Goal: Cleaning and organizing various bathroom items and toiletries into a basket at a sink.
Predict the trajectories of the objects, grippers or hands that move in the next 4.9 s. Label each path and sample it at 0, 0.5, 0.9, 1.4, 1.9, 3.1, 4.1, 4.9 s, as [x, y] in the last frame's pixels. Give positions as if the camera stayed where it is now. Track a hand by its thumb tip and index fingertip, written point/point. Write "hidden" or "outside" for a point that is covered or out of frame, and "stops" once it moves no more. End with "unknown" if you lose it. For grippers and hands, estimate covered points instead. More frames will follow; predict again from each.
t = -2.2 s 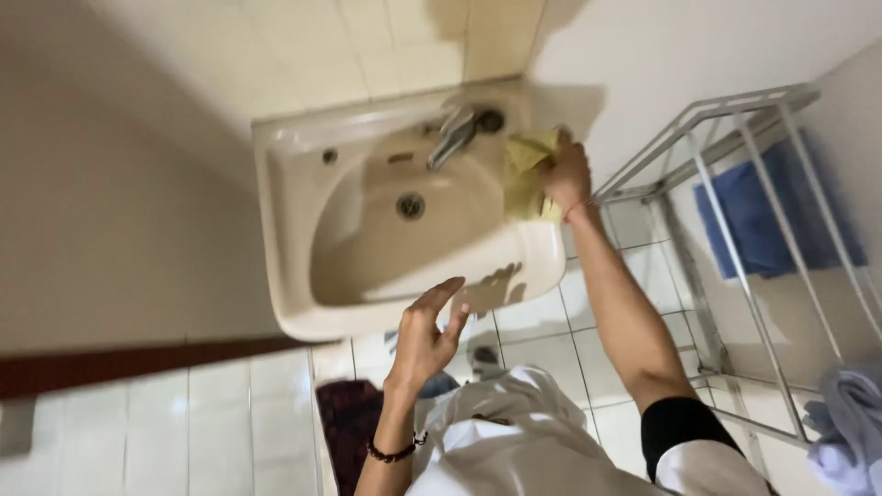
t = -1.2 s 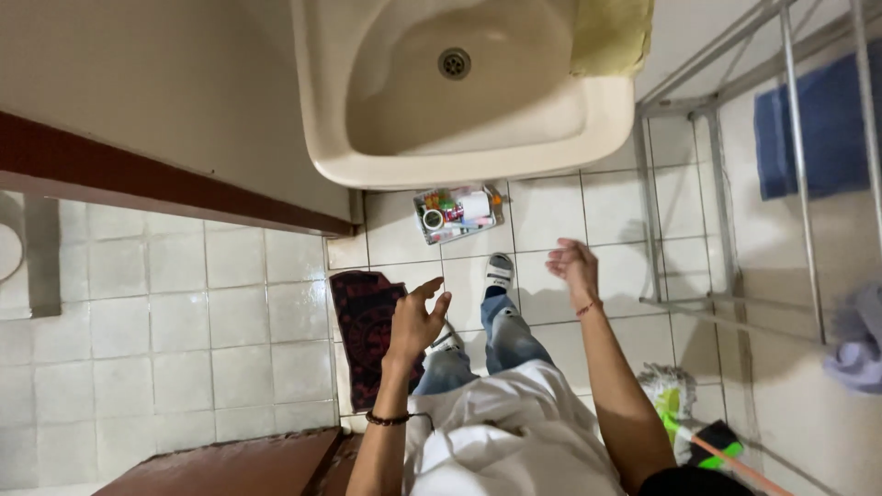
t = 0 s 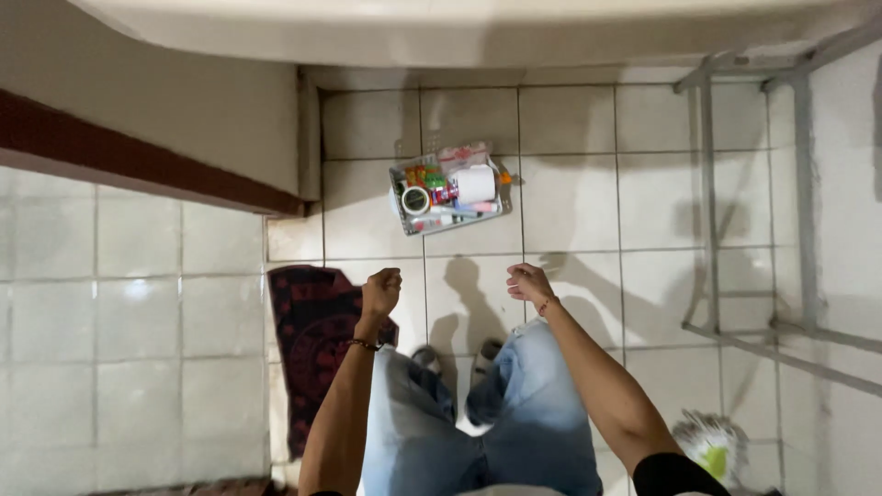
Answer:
white plastic basket: [449, 193] [449, 193] [433, 188] [440, 246] [457, 339] hidden hidden outside
toilet paper roll: [475, 185] [475, 185] [460, 184] [469, 243] [499, 335] hidden hidden outside
red and orange toothbrush package: [444, 193] [444, 193] [450, 189] [449, 264] [464, 333] hidden outside [469, 13]
round collagen jar with black label: [415, 201] [415, 201] [406, 193] [409, 254] [415, 337] hidden hidden outside
small clear bottle with white cap: [431, 222] [431, 222] [428, 221] [431, 287] hidden hidden outside [306, 52]
left hand: [393, 276]/[398, 271] [393, 190]/[377, 187] [393, 176]/[383, 184] [385, 266]/[392, 268] [392, 340]/[393, 333] outside/[143, 426] [149, 30]/[155, 10] [242, 20]/outside
right hand: [511, 270]/[507, 271] [522, 168]/[521, 163] [518, 168]/[508, 169] [521, 250]/[514, 256] [546, 322]/[533, 318] outside/[852, 423] [739, 35]/[675, 18] [709, 34]/[678, 14]

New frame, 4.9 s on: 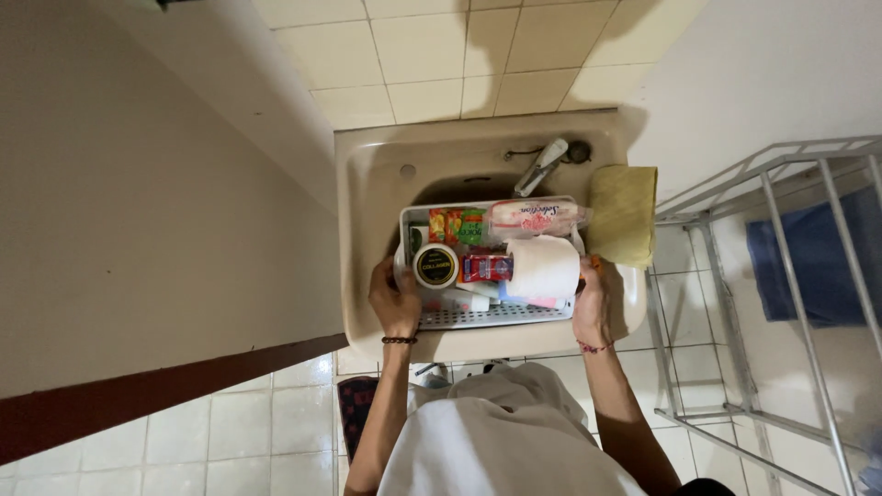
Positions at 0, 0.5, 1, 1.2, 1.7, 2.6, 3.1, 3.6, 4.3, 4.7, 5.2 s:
yellow cleaning cloth: [622, 215] [622, 215] [622, 215] [615, 205] [617, 209] [658, 236] [682, 260] [683, 256] [644, 242] stops
red and orange toothbrush package: [496, 267] [495, 266] [504, 263] [504, 263] [504, 263] [504, 263] [504, 263] [497, 254] [497, 240] [397, 240] [454, 299]
left hand: [405, 269]/[394, 258] [406, 283]/[382, 259] [405, 290]/[395, 269] [422, 290]/[417, 273] [460, 299]/[459, 279] [486, 280]/[489, 254] [603, 284]/[619, 244] [600, 261]/[602, 254] [486, 214]/[495, 222] [337, 236]/[352, 231] [393, 259]/[373, 246]
right hand: [588, 261]/[577, 249] [590, 280]/[583, 265] [648, 216]/[677, 190] [614, 210]/[644, 181] [611, 221]/[654, 187] [652, 249]/[683, 244] [676, 264]/[707, 260] [677, 257]/[708, 247] [638, 245]/[671, 218] [637, 246]/[670, 220] [639, 244]/[677, 213]

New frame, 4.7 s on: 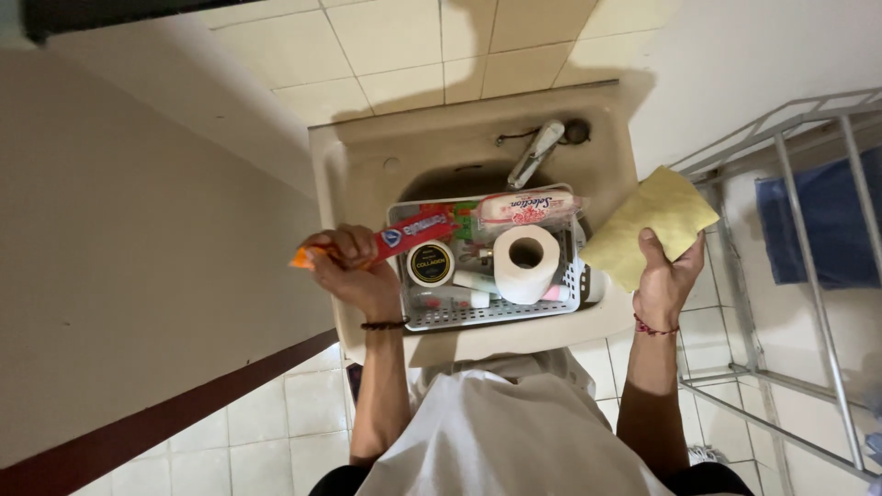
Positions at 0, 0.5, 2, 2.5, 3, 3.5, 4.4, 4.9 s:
yellow cleaning cloth: [648, 225] [651, 222] [633, 221] [639, 231] [640, 229] [637, 221] [672, 239] [695, 247]
toilet paper roll: [525, 263] [525, 263] [254, 286] outside outside outside [84, 36] [84, 36]
red and orange toothbrush package: [383, 240] [455, 282] stops
left hand: [312, 250]/[330, 242] [380, 262]/[357, 249] [323, 332]/[174, 296] outside outside outside [301, 283]/[281, 266] [505, 300]/[497, 246]
right hand: [641, 234]/[678, 204] [643, 232]/[685, 197] [635, 227]/[662, 187] [641, 231]/[668, 197] [640, 228]/[671, 198] [638, 221]/[662, 189] [671, 244]/[706, 207] [705, 258]/[717, 230]

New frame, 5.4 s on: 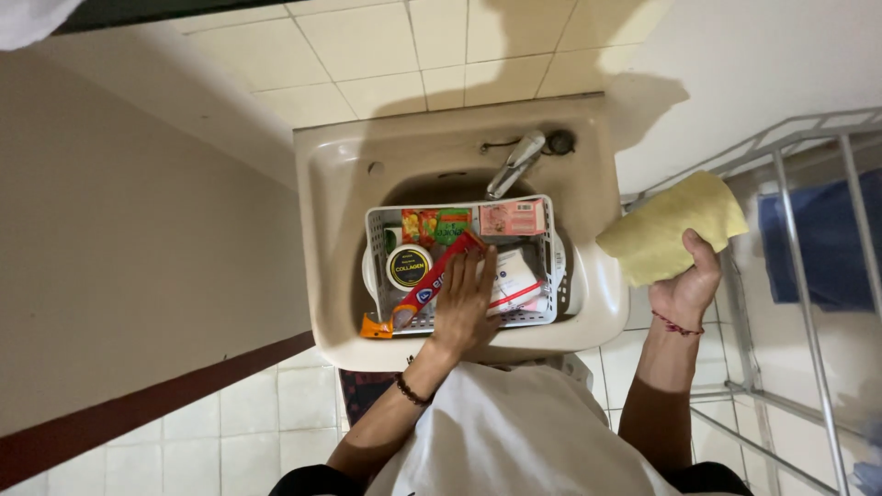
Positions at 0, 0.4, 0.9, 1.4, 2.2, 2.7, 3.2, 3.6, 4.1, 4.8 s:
yellow cleaning cloth: [673, 227] [630, 218] [628, 218] [603, 216] [430, 241] [421, 268] [427, 255] [513, 225] [445, 255] [489, 274]
round collagen jar with black label: [408, 267] [408, 267] [415, 266] [423, 258] [425, 299] [357, 252] [368, 252] [376, 240] [402, 267] [331, 256]
left hand: [499, 319]/[489, 248] [453, 269]/[443, 247] [419, 269]/[405, 233] [423, 254]/[409, 219] [405, 293]/[430, 256] [327, 248]/[339, 211] [404, 253]/[375, 211] [331, 228]/[356, 206] [455, 282]/[387, 200] [281, 291]/[332, 199]
right hand: [689, 234]/[697, 203] [640, 222]/[644, 188] [629, 222]/[645, 190] [591, 239]/[608, 206] [421, 258]/[432, 209] [437, 297]/[440, 249] [442, 243]/[432, 207] [476, 267]/[497, 237] [427, 270]/[436, 212] [505, 279]/[477, 241]

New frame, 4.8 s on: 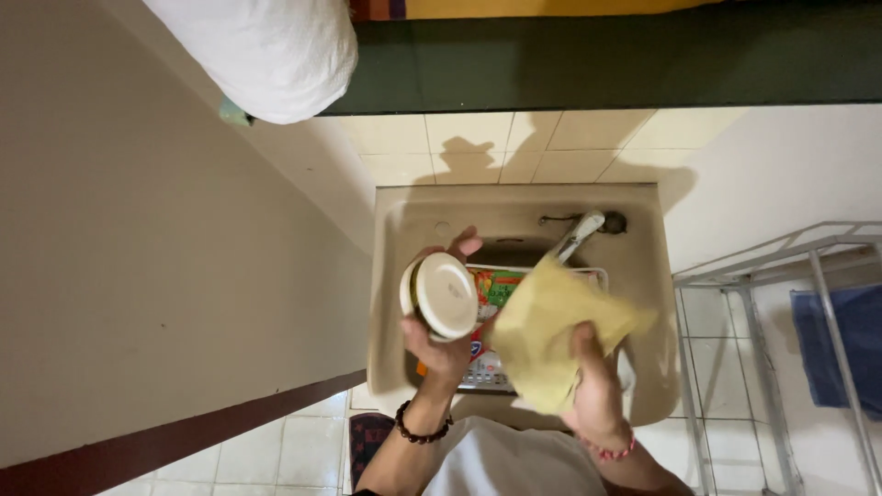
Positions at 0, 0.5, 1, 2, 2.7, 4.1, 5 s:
yellow cleaning cloth: [558, 331] [524, 315] [554, 317] [487, 277] [431, 303] [381, 304] [374, 312]
round collagen jar with black label: [441, 296] [470, 291] [492, 314] [453, 315] [447, 224] [403, 87] [403, 87]
left hand: [401, 321]/[442, 248] [531, 318]/[451, 250] [543, 345]/[485, 265] [457, 349]/[461, 299] [378, 344]/[414, 296] [365, 328]/[367, 305] [359, 337]/[360, 310]
right hand: [577, 337]/[547, 299] [540, 320]/[531, 280] [551, 343]/[533, 282] [483, 327]/[575, 262] [434, 270]/[466, 195] [544, 272]/[558, 216] [487, 338]/[476, 331]

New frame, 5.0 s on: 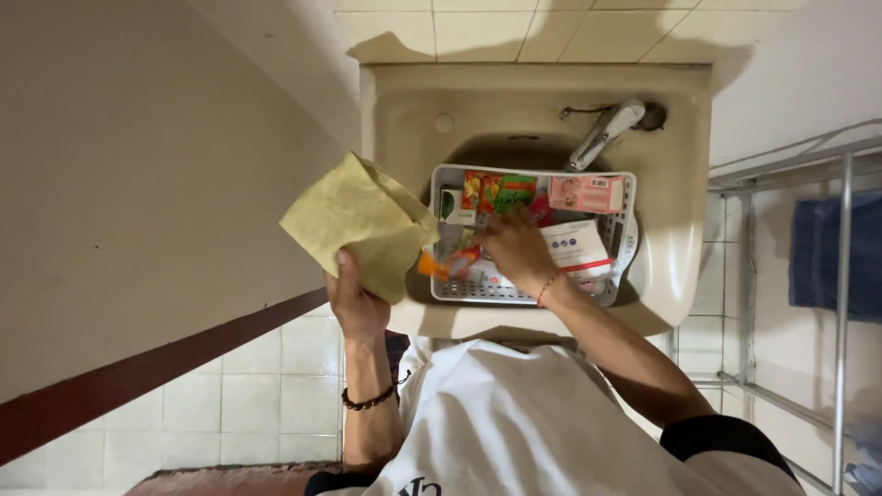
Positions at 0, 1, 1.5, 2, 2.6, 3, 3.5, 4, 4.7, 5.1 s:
yellow cleaning cloth: [360, 225] [347, 225] [351, 217] [485, 224] [562, 205] [583, 217] [568, 190] [590, 205] [538, 197] [537, 198]
red and orange toothbrush package: [477, 248] [494, 272] stops
small clear bottle with white cap: [493, 281] [487, 266] [484, 258] [561, 267] [652, 167] [697, 158] [785, 215] outside hidden hidden
left hand: [343, 255]/[343, 221] [327, 261]/[338, 226] [337, 254]/[337, 220] [465, 254]/[470, 208] [553, 266]/[562, 191] [574, 276]/[588, 214] [566, 246]/[585, 183] [583, 262]/[594, 178] [512, 261]/[521, 270] [523, 250]/[565, 215]
right hand: [488, 253]/[476, 245] [485, 273]/[481, 259] [501, 270]/[498, 245] [515, 244]/[508, 232] [566, 205]/[559, 174] [633, 196]/[595, 161] [618, 215]/[597, 181] [622, 223]/[584, 208] [601, 258]/[675, 157] [577, 276]/[617, 180]

